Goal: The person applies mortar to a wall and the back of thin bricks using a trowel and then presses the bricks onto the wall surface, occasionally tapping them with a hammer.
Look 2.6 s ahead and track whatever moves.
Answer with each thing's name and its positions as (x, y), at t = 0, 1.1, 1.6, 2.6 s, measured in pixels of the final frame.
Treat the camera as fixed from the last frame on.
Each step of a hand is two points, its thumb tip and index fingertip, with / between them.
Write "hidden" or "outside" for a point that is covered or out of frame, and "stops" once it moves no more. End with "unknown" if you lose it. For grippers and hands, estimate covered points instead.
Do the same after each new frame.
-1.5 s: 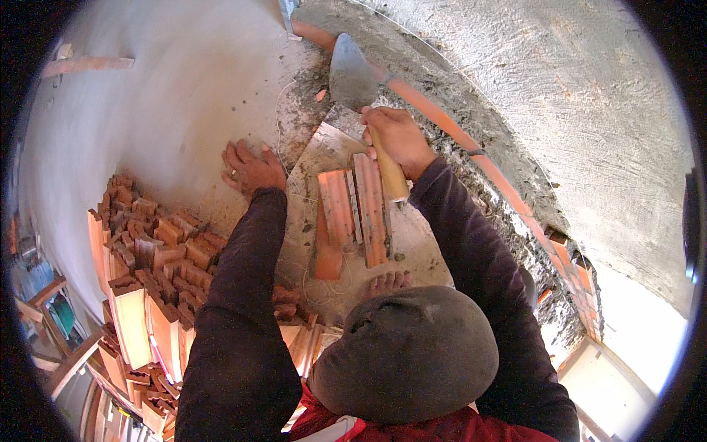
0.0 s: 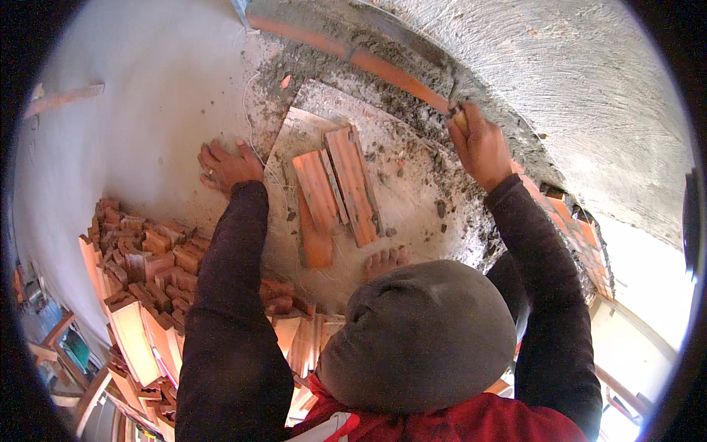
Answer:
trowel with wooden handle: (456, 105) (466, 127) (474, 119) (428, 89)
right hand: (453, 126)/(461, 109) (472, 145)/(473, 131) (476, 139)/(482, 133) (430, 103)/(439, 95)

